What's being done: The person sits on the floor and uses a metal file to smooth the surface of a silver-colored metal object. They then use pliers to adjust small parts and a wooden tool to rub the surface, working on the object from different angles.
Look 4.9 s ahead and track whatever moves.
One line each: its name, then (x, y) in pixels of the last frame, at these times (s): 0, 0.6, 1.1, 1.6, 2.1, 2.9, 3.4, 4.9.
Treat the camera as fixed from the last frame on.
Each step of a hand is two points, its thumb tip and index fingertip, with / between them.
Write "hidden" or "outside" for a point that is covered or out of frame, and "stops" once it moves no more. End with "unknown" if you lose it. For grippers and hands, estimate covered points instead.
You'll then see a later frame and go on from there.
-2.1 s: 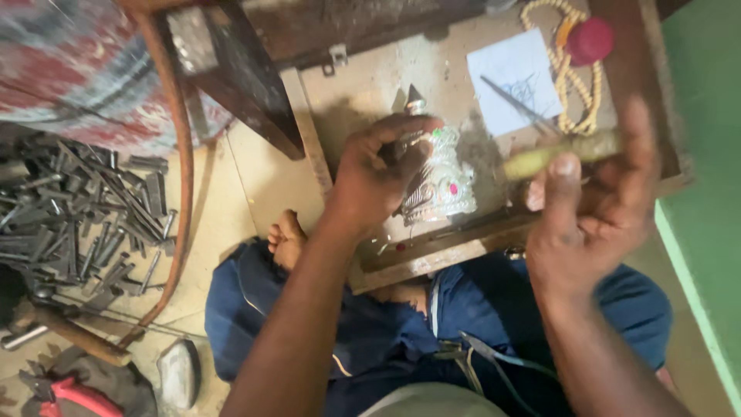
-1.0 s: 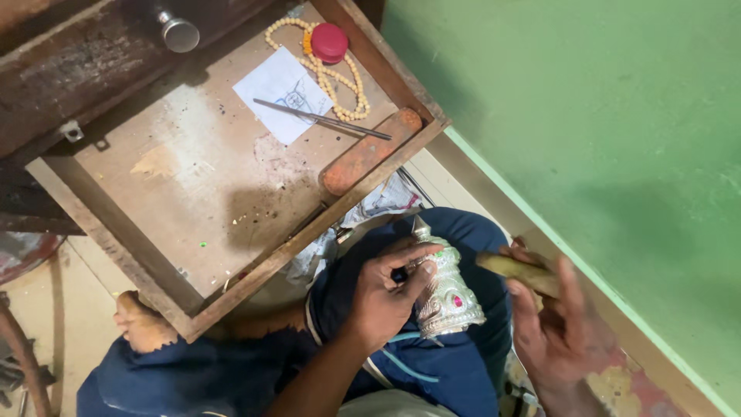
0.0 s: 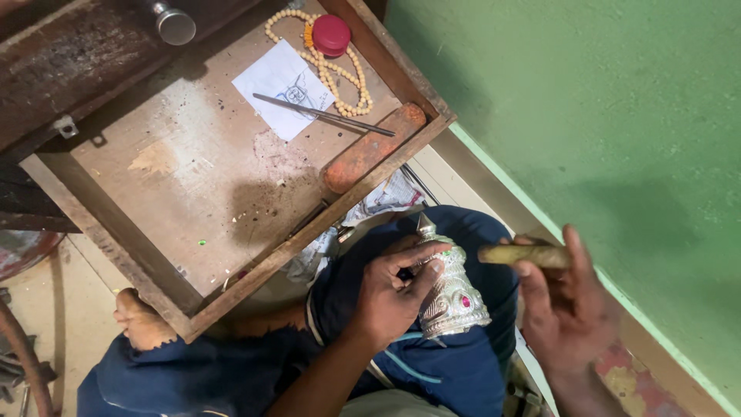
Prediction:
ornate silver crown: (447, 287) (446, 288) (444, 289) (444, 290) (443, 287) (449, 307) (456, 318) (450, 326)
yellowish wooden stick tool: (527, 255) (491, 258) (517, 257) (522, 260) (536, 276) hidden hidden hidden
left hand: (440, 266)/(447, 249) (438, 270)/(445, 255) (437, 272)/(447, 256) (436, 271)/(444, 254) (438, 268)/(444, 252) (446, 300)/(452, 277) (454, 321)/(463, 297) (445, 330)/(454, 312)
right hand: (527, 267)/(569, 226) (488, 270)/(521, 232) (523, 271)/(561, 232) (522, 276)/(556, 241) (519, 281)/(551, 244) (501, 321)/(494, 306) (481, 324)/(478, 308) (470, 326)/(463, 318)

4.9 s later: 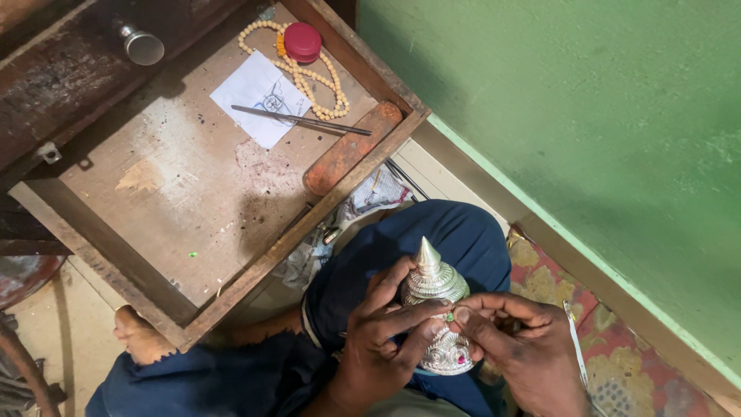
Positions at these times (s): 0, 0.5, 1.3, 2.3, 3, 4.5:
ornate silver crown: (440, 317) (431, 305) (428, 278) (425, 288) stops
yellowish wooden stick tool: hidden (495, 372) (496, 394) (512, 277) (489, 252) (484, 256)
left hand: (436, 322)/(443, 303) (421, 306)/(428, 286) (409, 251)/(416, 231) (416, 265)/(424, 246) stops
right hand: (463, 317)/(457, 309) (482, 309)/(469, 303) (491, 412)/(490, 335) (509, 302)/(562, 255) (480, 267)/(514, 230) (482, 266)/(521, 229)

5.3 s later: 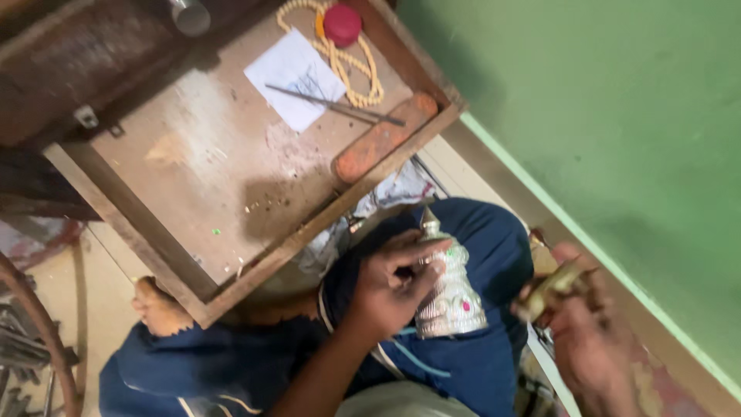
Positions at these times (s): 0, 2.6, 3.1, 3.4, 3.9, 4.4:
ornate silver crown: (446, 286) (290, 267) (306, 270) (302, 271) (452, 296) (462, 290)
yellowish wooden stick tool: (551, 288) hidden hidden hidden (599, 302) (534, 266)
left hand: (440, 267)/(448, 243) (248, 245)/(230, 207) (243, 246)/(255, 217) (239, 249)/(256, 218) (435, 271)/(438, 245) (447, 258)/(451, 240)

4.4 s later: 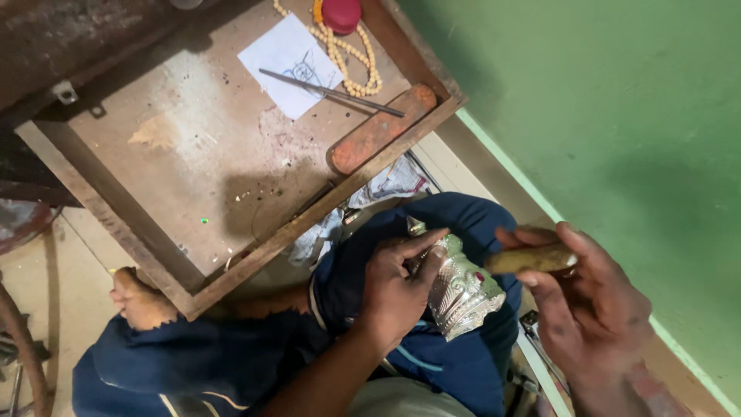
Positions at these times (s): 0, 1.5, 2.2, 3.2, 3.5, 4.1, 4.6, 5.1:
ornate silver crown: (455, 285) (452, 291) (453, 298) (397, 290) (394, 286) (387, 287) (180, 343) (164, 156)
yellowish wooden stick tool: (530, 259) (561, 241) (530, 304) (477, 283) (469, 271) (464, 268) hidden hidden
left hand: (442, 252)/(445, 234) (437, 262)/(444, 239) (447, 304)/(468, 283) (364, 304)/(380, 268) (350, 295)/(373, 259) (333, 287)/(363, 247) (124, 350)/(102, 324) (140, 130)/(114, 84)
right hand: (529, 273)/(553, 229) (578, 246)/(604, 208) (491, 316)/(504, 268) (445, 283)/(438, 246) (449, 273)/(438, 241) (445, 272)/(429, 239) (472, 309)/(451, 270) (452, 296)/(441, 256)

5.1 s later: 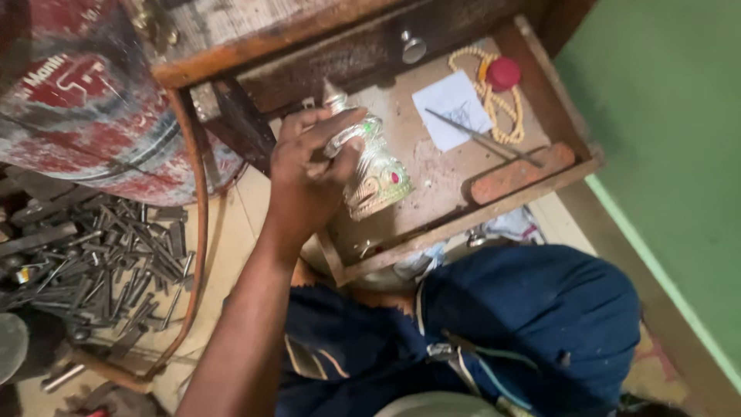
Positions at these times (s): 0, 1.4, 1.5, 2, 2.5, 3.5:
ornate silver crown: (366, 162) (350, 197) (354, 202) (382, 209) (386, 209) (327, 222)
long thin metal tweezers: (483, 138) (483, 138) (483, 138) (476, 138) (455, 162) (480, 403)
left hand: (356, 142)/(357, 110) (334, 185)/(338, 160) (338, 186)/(347, 161) (369, 180)/(368, 158) (375, 180)/(376, 158) (345, 195)/(335, 162)
right hand: (554, 341)/(549, 299) outside/(651, 408) (654, 412)/(643, 386) (490, 170)/(489, 150) (475, 189)/(475, 165) outside/(635, 400)

